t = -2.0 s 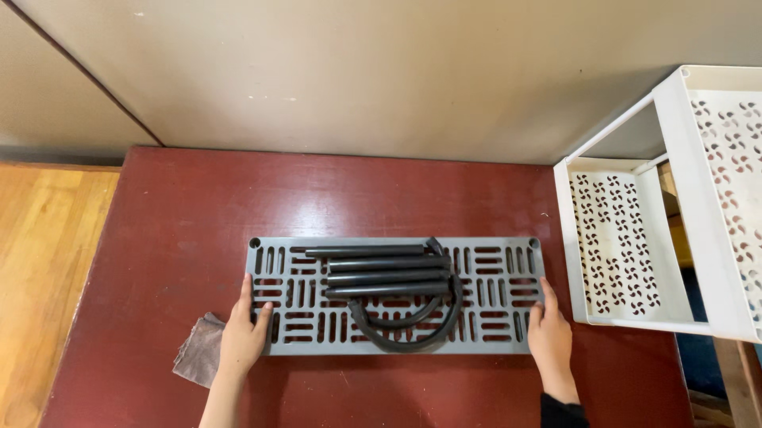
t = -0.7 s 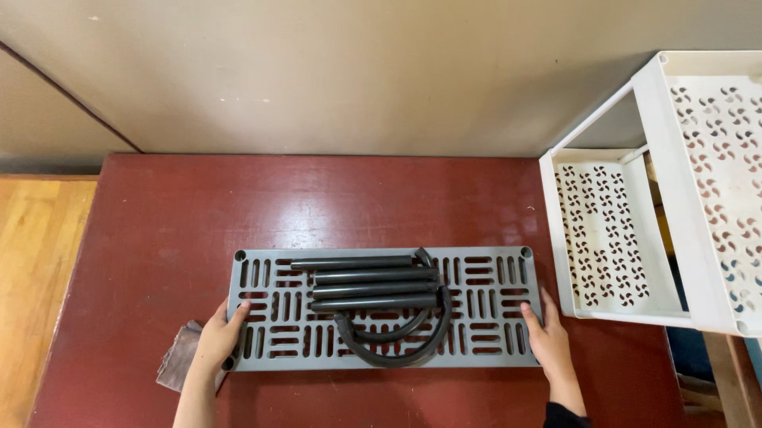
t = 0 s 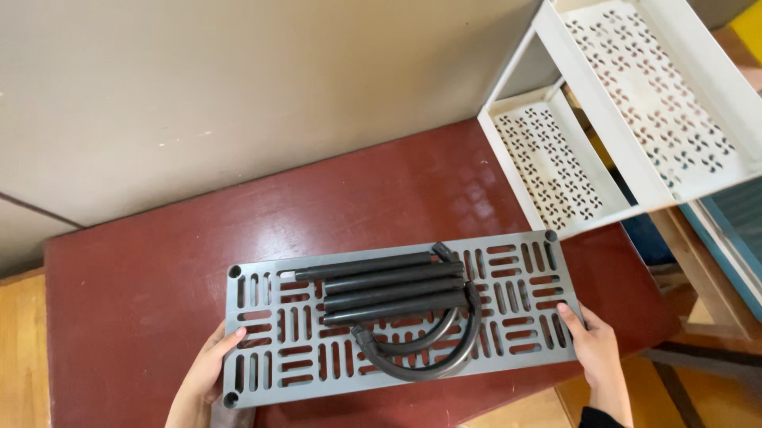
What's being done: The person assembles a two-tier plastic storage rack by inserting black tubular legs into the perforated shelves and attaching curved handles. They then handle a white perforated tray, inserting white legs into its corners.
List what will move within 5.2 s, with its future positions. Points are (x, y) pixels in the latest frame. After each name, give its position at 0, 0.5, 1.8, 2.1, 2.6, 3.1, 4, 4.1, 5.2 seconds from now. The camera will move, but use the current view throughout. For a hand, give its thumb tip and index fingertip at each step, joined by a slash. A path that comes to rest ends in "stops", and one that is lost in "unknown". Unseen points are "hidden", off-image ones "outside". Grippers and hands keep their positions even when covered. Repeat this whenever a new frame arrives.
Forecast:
gray slotted shelves with black tubes and handles: (399, 316) (443, 366) outside outside outside outside outside outside outside
left hand: (245, 329)/(253, 315) (292, 331)/(303, 310) outside/(671, 413) outside/(685, 405) outside/(707, 397) outside outside outside outside
right hand: (564, 308)/(563, 304) outside outside outside outside outside outside outside outside

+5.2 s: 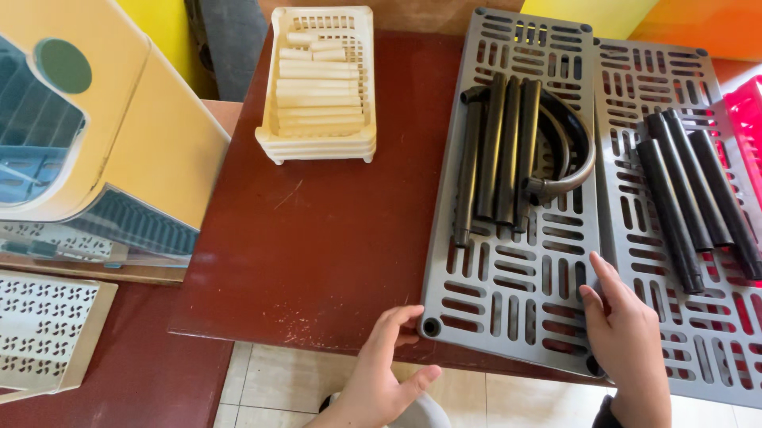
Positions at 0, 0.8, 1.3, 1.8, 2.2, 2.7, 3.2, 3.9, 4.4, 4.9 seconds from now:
gray slotted shelves with black tubes and handles: (519, 178) (533, 196) (533, 196) hidden hidden hidden hidden hidden hidden hidden
white perforated base tray with legs: (30, 331) (30, 331) (30, 331) (30, 331) (30, 331) outside hidden hidden hidden hidden
left hand: (433, 370)/(419, 313) (413, 413)/(412, 358) outside/(102, 411) outside outside outside outside outside outside outside
right hand: (585, 291)/(599, 255) (476, 317)/(473, 279) (174, 414)/(147, 371) outside outside outside outside outside outside outside

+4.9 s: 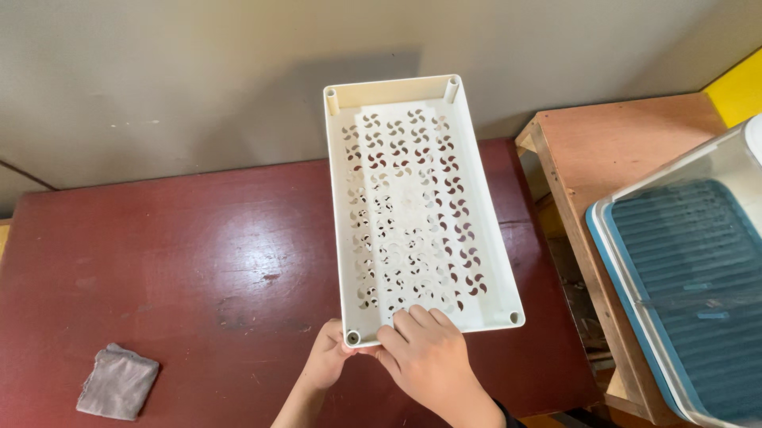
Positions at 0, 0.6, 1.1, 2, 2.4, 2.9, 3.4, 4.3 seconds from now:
white perforated tray: (412, 208) (407, 206) (407, 202) (397, 203) (376, 212) (377, 211) (371, 214) (370, 217)
left hand: (347, 344)/(368, 344) (340, 340)/(358, 349) (332, 340)/(349, 352) (315, 352)/(346, 350) (280, 344)/(320, 332) (354, 348)/(325, 327) (460, 349)/(423, 353) (465, 347)/(418, 358)
right hand: (369, 346)/(391, 344) (367, 344)/(387, 340) (359, 343)/(379, 339) (353, 350)/(361, 336) (413, 329)/(420, 310) (471, 319)/(432, 299) (460, 333)/(426, 333) (457, 342)/(423, 344)

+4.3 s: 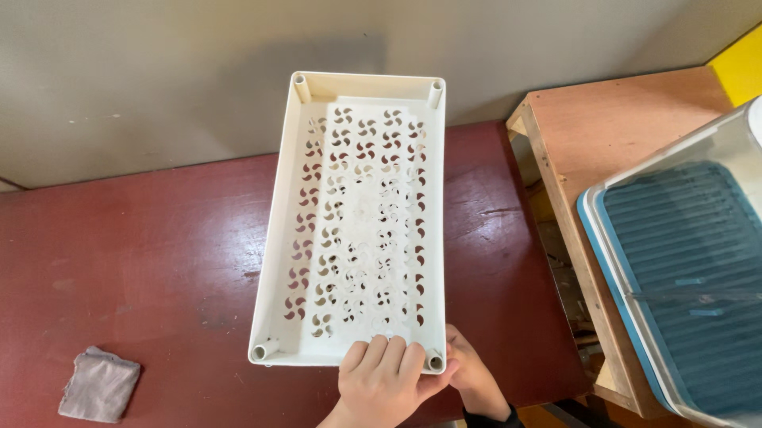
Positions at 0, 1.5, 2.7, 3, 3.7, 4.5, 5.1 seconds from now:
left hand: (456, 356)/(407, 366) (453, 372)/(408, 363) (444, 366)/(403, 375) (444, 366)/(403, 379) stops
right hand: (451, 344)/(417, 344) (428, 349)/(410, 344) (431, 360)/(408, 359) (434, 362)/(405, 353) (445, 367)/(411, 364) (443, 362)/(407, 360) (442, 361)/(405, 358)

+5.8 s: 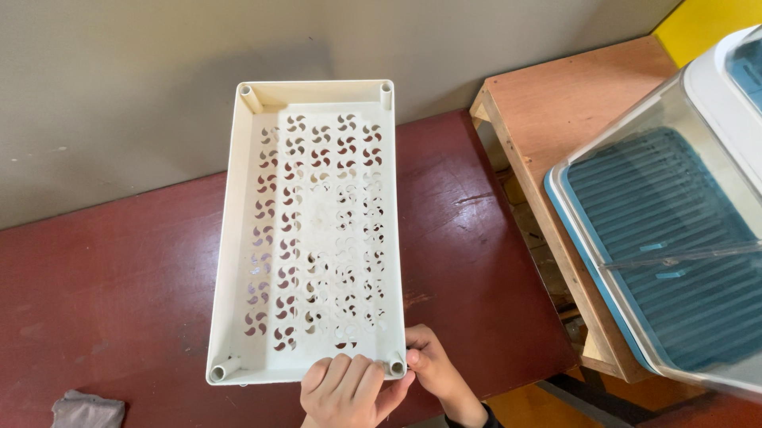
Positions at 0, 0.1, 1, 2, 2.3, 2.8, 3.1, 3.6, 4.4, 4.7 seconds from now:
white perforated tray: (314, 228) (315, 228) (327, 226) (304, 250) (277, 249) (263, 246) (252, 254) (244, 256) stops
left hand: (406, 363)/(371, 382) (405, 362)/(372, 382) (399, 375)/(360, 383) (230, 385)/(209, 381) (257, 371)/(238, 346) (231, 339)/(206, 341) (214, 339)/(182, 344) (344, 324)/(327, 302) (389, 312)/(366, 317) (388, 313)/(363, 318)
right hand: (416, 355)/(383, 355) (416, 355)/(383, 354) (413, 350)/(375, 348) (352, 302)/(377, 266) (306, 312)/(340, 279) (369, 316)/(369, 302) (393, 308)/(399, 308) (412, 284)/(393, 269) (414, 298)/(391, 296) (418, 300)/(393, 302)

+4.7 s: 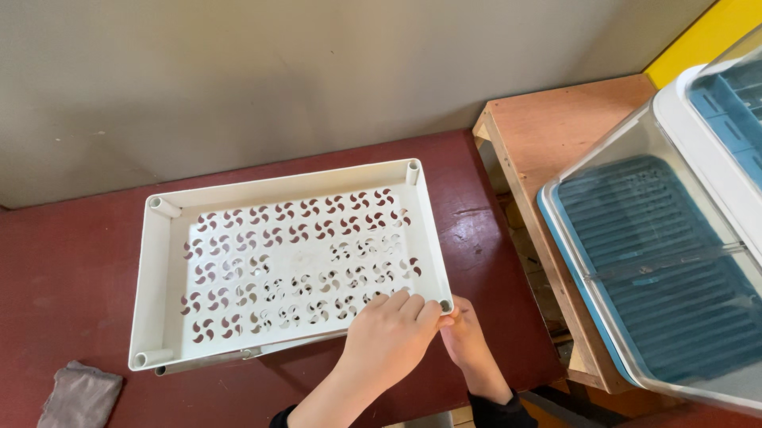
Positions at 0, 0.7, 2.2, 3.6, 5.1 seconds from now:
white perforated tray: (293, 264) (277, 268) (324, 224) (346, 278) (363, 252)
white perforated base tray with legs: (292, 342) hidden (300, 356) (306, 219) hidden
left hand: (446, 321)/(422, 324) (419, 357)/(393, 360) (262, 362)/(258, 348) (414, 361)/(380, 365) (265, 387)/(256, 317)
right hand: (457, 309)/(428, 310) (445, 291)/(414, 279) (428, 326)/(424, 313) (437, 322)/(405, 317) (442, 330)/(429, 294)

